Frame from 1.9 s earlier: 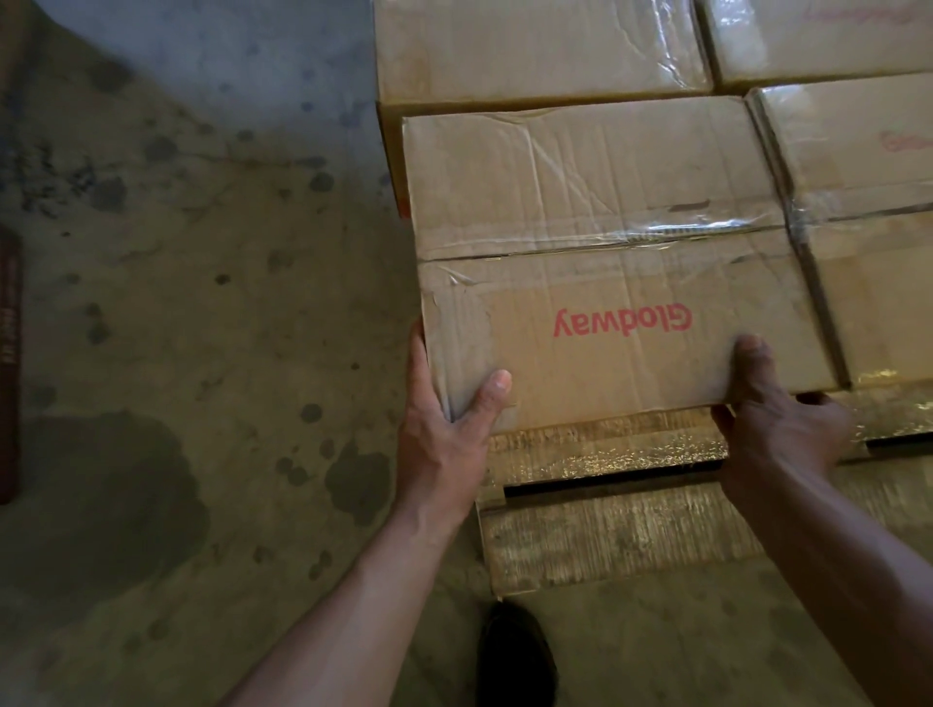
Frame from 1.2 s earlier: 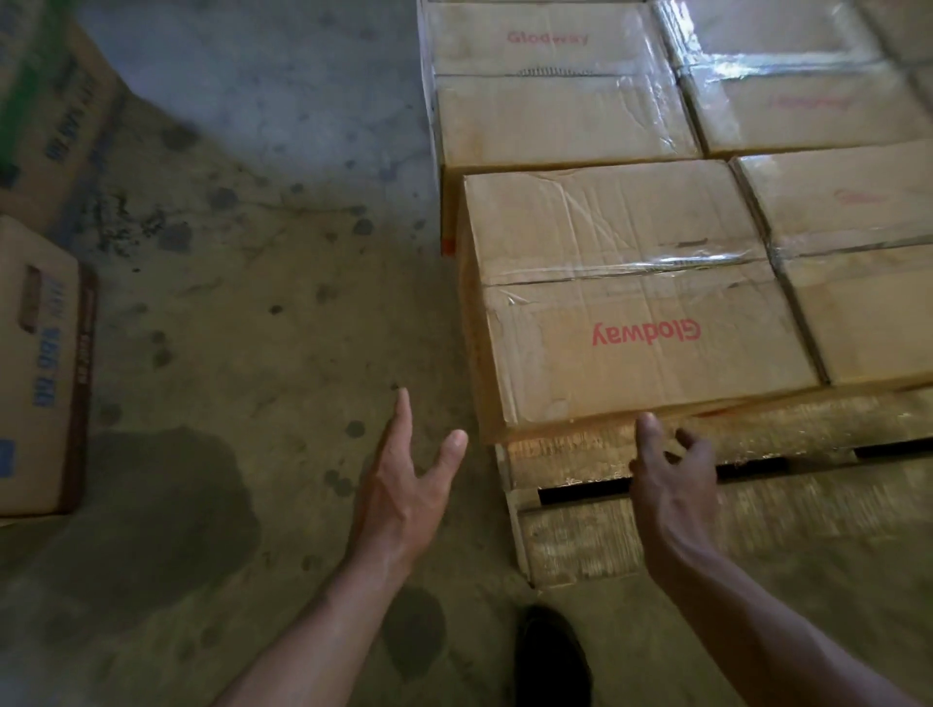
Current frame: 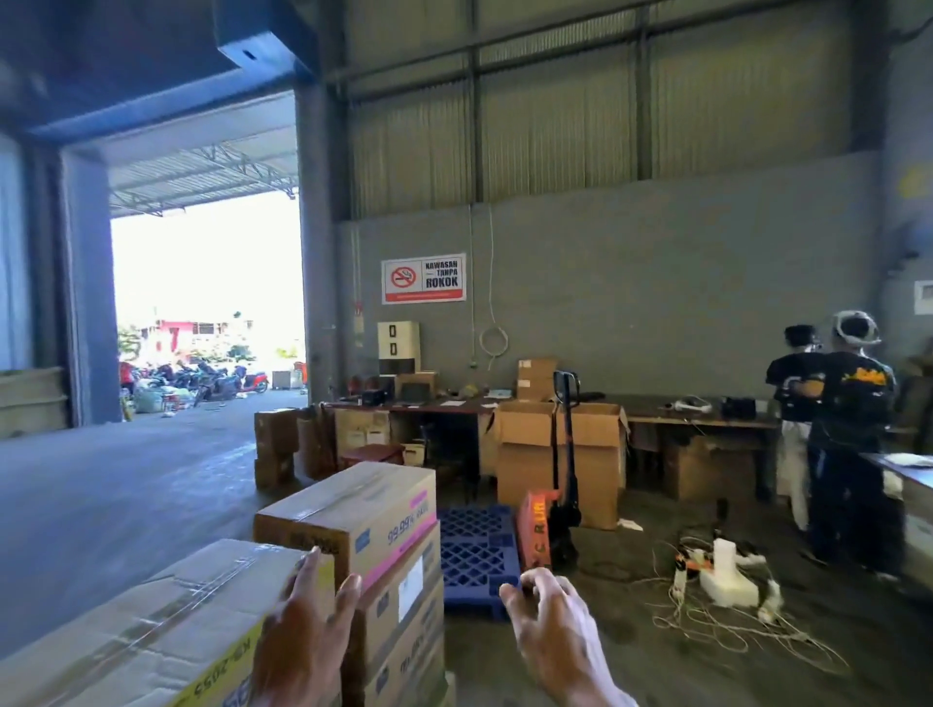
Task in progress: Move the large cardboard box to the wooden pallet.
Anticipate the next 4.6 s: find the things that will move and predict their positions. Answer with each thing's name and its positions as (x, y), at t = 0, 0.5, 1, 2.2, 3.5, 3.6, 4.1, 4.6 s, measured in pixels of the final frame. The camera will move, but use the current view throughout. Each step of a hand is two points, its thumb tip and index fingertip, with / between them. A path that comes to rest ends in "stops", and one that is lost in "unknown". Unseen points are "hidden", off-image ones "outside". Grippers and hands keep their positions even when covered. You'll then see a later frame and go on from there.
cardboard box with yellow stripe, KB-2055 Lemon Tea: (168, 638) (168, 638) (168, 638) (202, 628) (394, 615) (439, 611) outside hidden
left hand: (354, 579)/(319, 549) (240, 570)/(182, 568) (180, 596)/(111, 608) outside (231, 684)/(217, 682) (269, 676)/(252, 664) outside outside
right hand: (501, 578)/(514, 573) (405, 524)/(408, 527) (322, 529)/(326, 526) (299, 562)/(302, 569) (546, 575)/(555, 564) (593, 582)/(601, 569) outside unknown

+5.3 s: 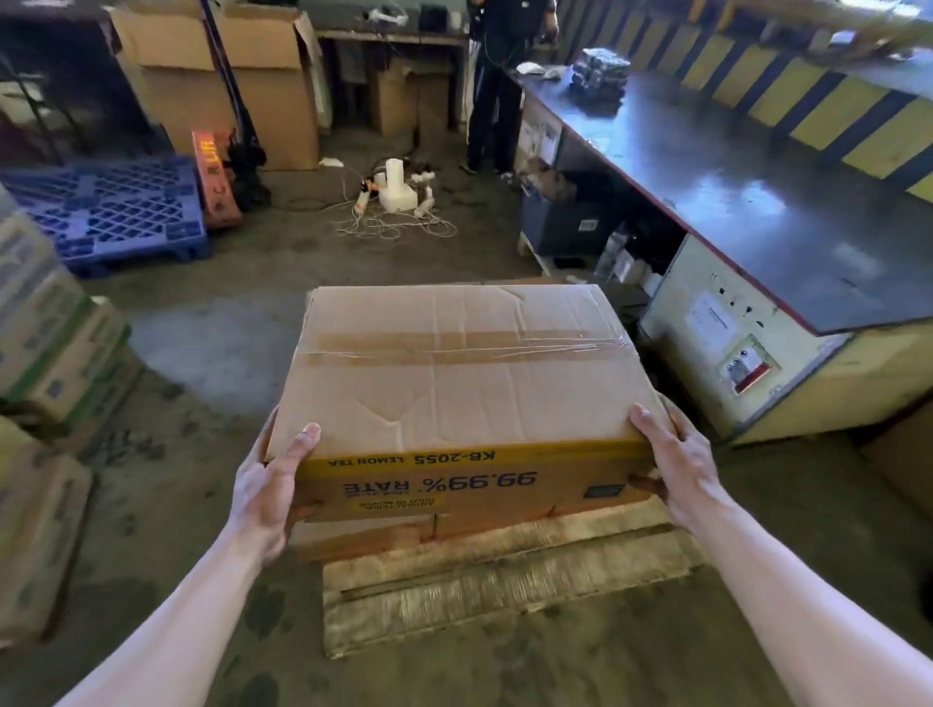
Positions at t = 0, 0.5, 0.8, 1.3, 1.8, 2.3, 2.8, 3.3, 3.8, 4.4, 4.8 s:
cardboard box with yellow stripe, KB-2055 Lemon Tea: (466, 391) (462, 389) (473, 394) (492, 404) (503, 417) (503, 424) (513, 424) stops
left hand: (312, 425)/(290, 404) (369, 424)/(351, 418) (385, 427)/(374, 415) (425, 440)/(401, 431) (436, 464)/(417, 450) (435, 476)/(420, 459) (432, 446)/(405, 438) (79, 464)/(4, 459) outside outside outside
right hand: (634, 399)/(651, 387) (577, 389)/(589, 382) (571, 400)/(583, 394) (580, 411)/(586, 403) (588, 424)/(595, 424) (590, 439)/(600, 437) (559, 421)/(570, 407) (273, 387)/(298, 353) outside outside outside

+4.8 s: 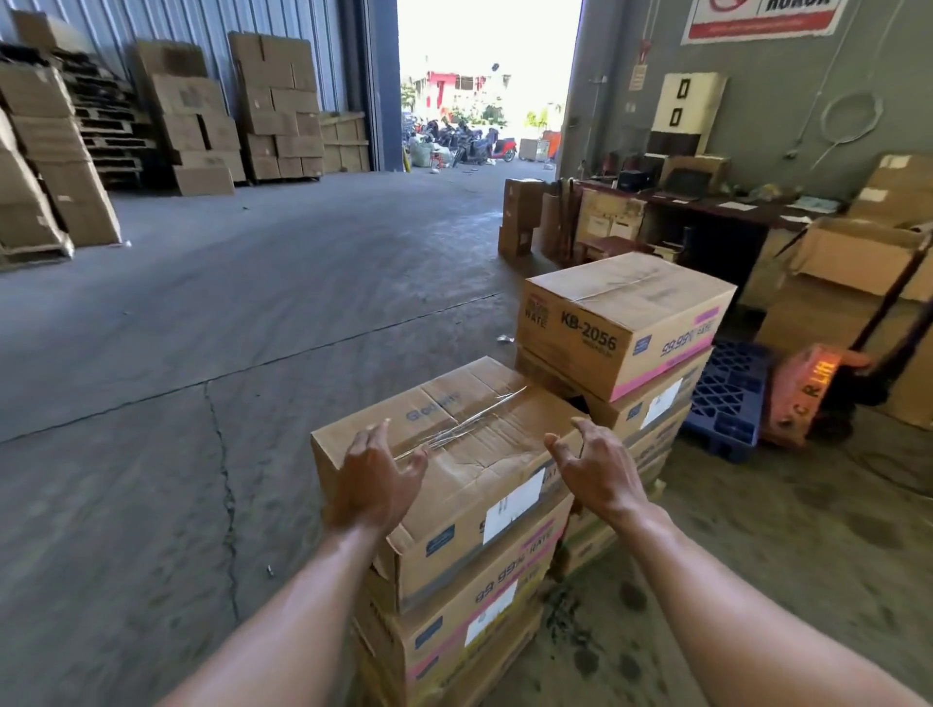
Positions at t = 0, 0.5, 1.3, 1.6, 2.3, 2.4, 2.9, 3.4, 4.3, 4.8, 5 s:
Glodway cardboard box with grey stripe: (449, 466) (449, 466) (451, 456) (446, 443) outside outside outside outside outside outside outside
left hand: (421, 449)/(383, 424) (415, 479)/(361, 479) (407, 506)/(363, 505) (355, 495)/(333, 478) outside/(457, 693) outside outside outside outside outside outside
right hand: (546, 434)/(574, 419) (548, 405)/(555, 399) (554, 423)/(560, 409) (558, 439)/(577, 425) outside outside unknown

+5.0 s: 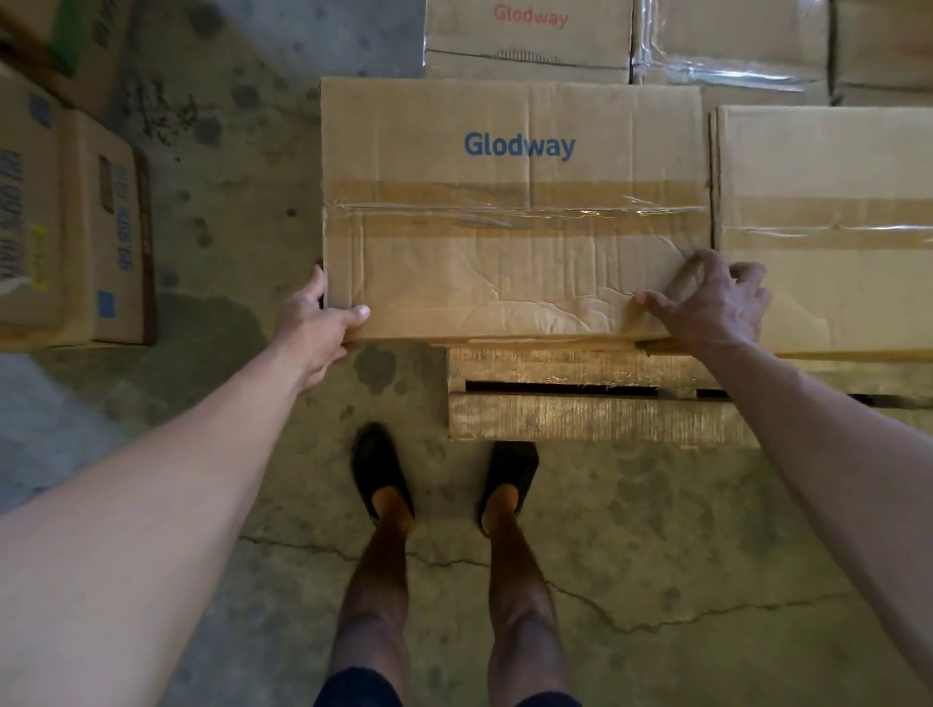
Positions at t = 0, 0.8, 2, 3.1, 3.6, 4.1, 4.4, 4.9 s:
Glodway cardboard box with grey stripe: (518, 213) (482, 241) stops

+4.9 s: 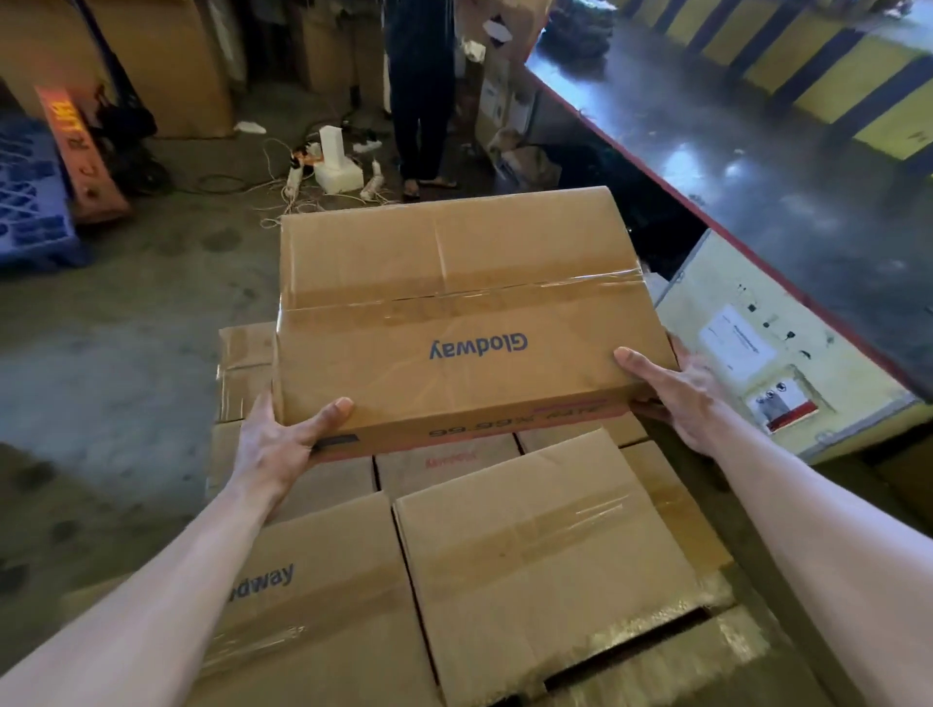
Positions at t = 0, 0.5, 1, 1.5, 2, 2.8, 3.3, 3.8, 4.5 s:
Glodway cardboard box with pink stripe: (466, 318) (520, 372) (509, 407) (508, 408) (288, 514) stops
left hand: (356, 397)/(300, 374) (435, 428)/(401, 423) (433, 464)/(398, 469) (435, 471)/(384, 442) (377, 467)/(345, 443) unknown
right hand: (618, 351)/(638, 324) (597, 377)/(606, 357) (581, 427)/(597, 411) (574, 436)/(598, 413) (507, 427)/(521, 409) unknown

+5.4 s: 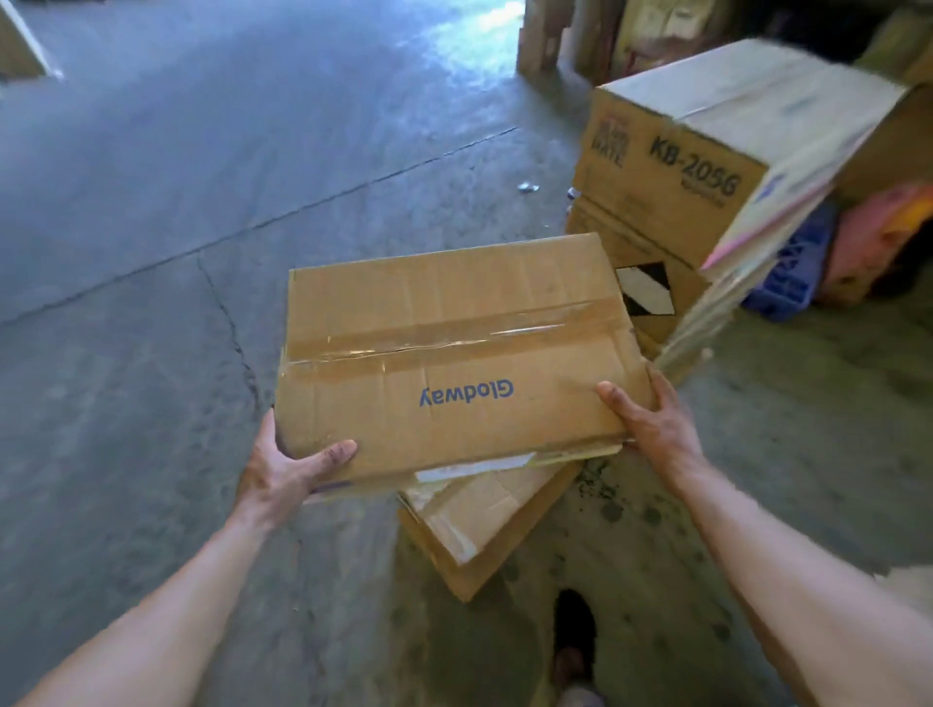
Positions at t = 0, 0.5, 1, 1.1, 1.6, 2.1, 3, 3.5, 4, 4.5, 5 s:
Glodway cardboard box with yellow stripe and white label: (459, 357) (764, 382) outside outside outside outside outside outside outside outside hidden
left hand: (355, 453)/(310, 417) (572, 440)/(501, 322) outside outside outside outside outside outside outside outside (819, 259)/(763, 201)
right hand: (600, 381)/(641, 356) outside unknown

